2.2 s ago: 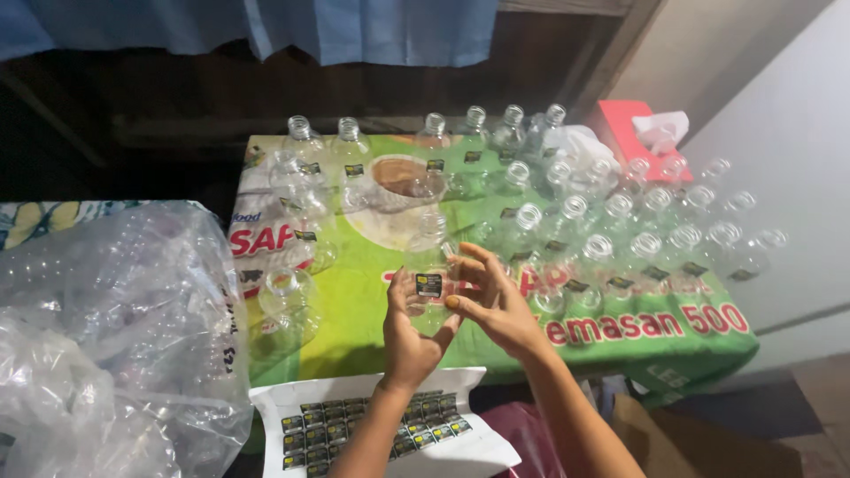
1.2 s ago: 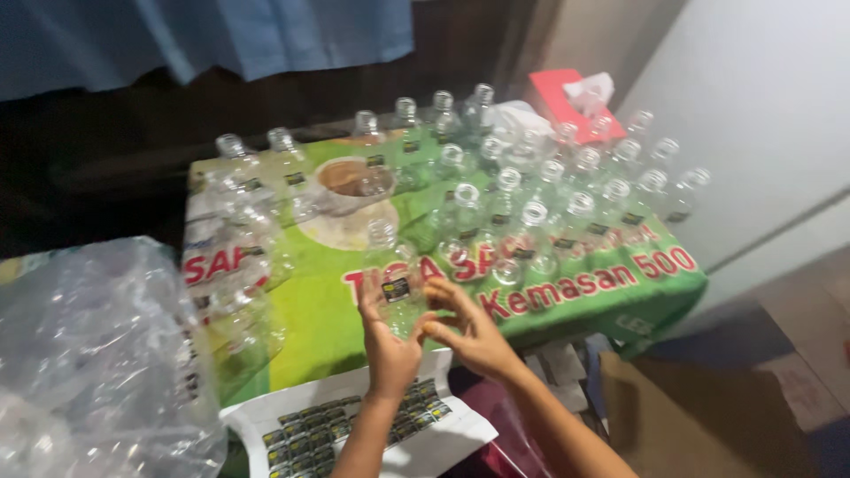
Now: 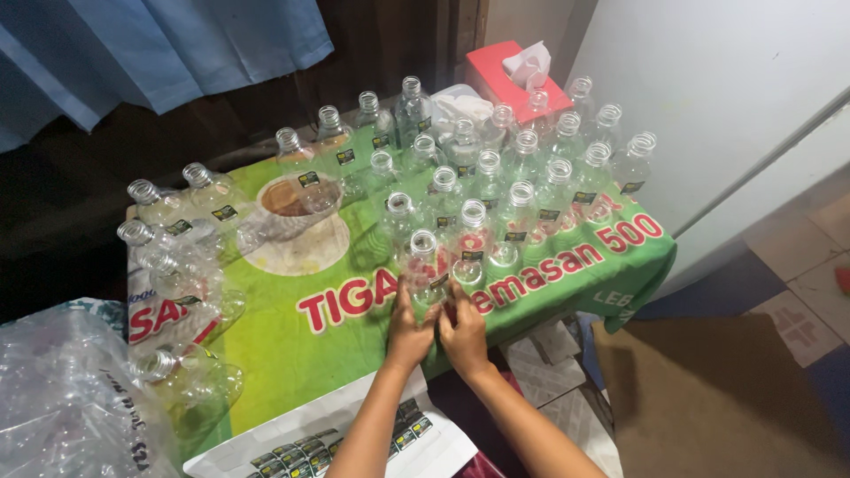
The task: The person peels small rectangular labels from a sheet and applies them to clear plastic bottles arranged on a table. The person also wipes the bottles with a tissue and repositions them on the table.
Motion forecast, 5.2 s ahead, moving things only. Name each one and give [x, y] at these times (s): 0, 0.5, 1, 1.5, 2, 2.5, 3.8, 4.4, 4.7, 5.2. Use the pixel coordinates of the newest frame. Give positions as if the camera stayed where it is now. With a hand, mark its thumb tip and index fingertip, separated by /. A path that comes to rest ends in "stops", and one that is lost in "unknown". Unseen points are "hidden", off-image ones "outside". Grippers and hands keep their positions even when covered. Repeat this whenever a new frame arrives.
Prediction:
clear plastic bottle: [181, 289] [181, 289] [181, 289] [197, 301] [256, 272] [341, 233] [345, 216] stops
clear plastic bottle: [303, 170] [303, 170] [303, 170] [303, 170] [303, 170] [303, 170] [303, 170] [310, 180] [294, 202] [320, 269]
left hand: [437, 307]/[402, 273] [426, 309]/[384, 276] [295, 329]/[240, 331] [271, 298]/[203, 325] [292, 303]/[245, 290] [368, 270]/[325, 244] [331, 216]/[288, 207] [335, 204]/[289, 191] [324, 226]/[278, 214] [348, 295]/[303, 280]
right hand: [444, 308]/[454, 278] [439, 311]/[450, 298] [347, 325]/[358, 303] [233, 322]/[244, 264] [279, 303]/[284, 264] [366, 284]/[371, 274] [357, 276]/[353, 284] [331, 264]/[330, 264] [335, 264]/[333, 265] [357, 300]/[360, 288]

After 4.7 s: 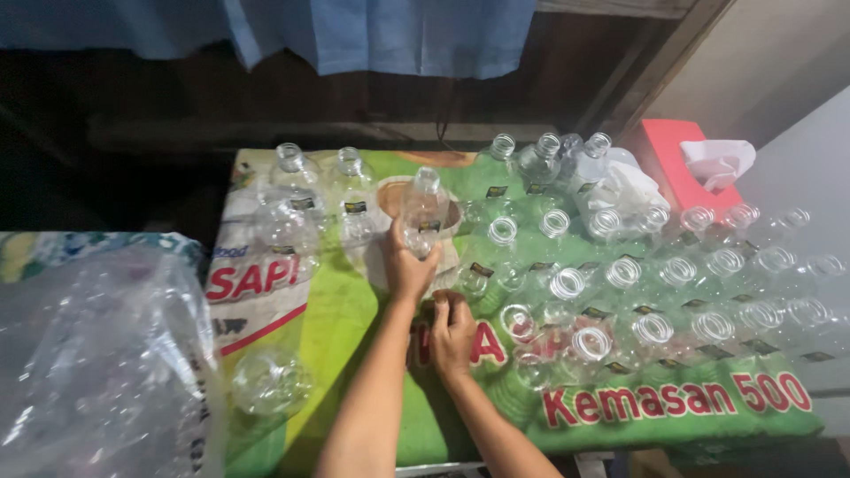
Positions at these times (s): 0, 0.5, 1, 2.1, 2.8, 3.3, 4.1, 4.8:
clear plastic bottle: [422, 214] [428, 297] [435, 319] [439, 321] [486, 303] stops
clear plastic bottle: [271, 382] [271, 382] [271, 382] [271, 382] [271, 382] [271, 382] [269, 321] [257, 314]
clear plastic bottle: [284, 232] [284, 232] [284, 232] [284, 232] [284, 232] [284, 232] [284, 232] [292, 256]
left hand: [438, 248]/[399, 218] [441, 333]/[403, 300] [451, 351]/[413, 316] [453, 354]/[412, 316] [493, 339]/[455, 299] [450, 369]/[417, 341] [306, 332]/[239, 333] [289, 317]/[233, 320]
right hand: [443, 298]/[439, 296] [451, 345]/[456, 330] [447, 347]/[456, 320] [470, 334]/[466, 320] [484, 379]/[483, 370] [466, 375]/[467, 370] [332, 301]/[357, 277] [273, 272]/[318, 234]

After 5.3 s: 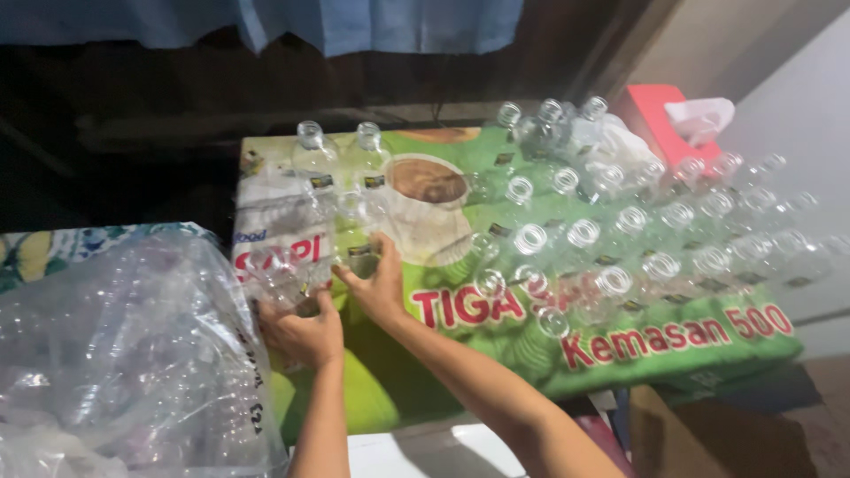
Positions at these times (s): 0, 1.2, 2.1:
clear plastic bottle: [292, 285] [432, 288] [439, 221]
clear plastic bottle: [357, 239] [520, 312] [522, 315]
left hand: [323, 289]/[263, 295] [461, 315]/[415, 290] [451, 259]/[420, 230]
right hand: [337, 270]/[374, 238] [491, 335]/[536, 319] [428, 361]/[439, 355]

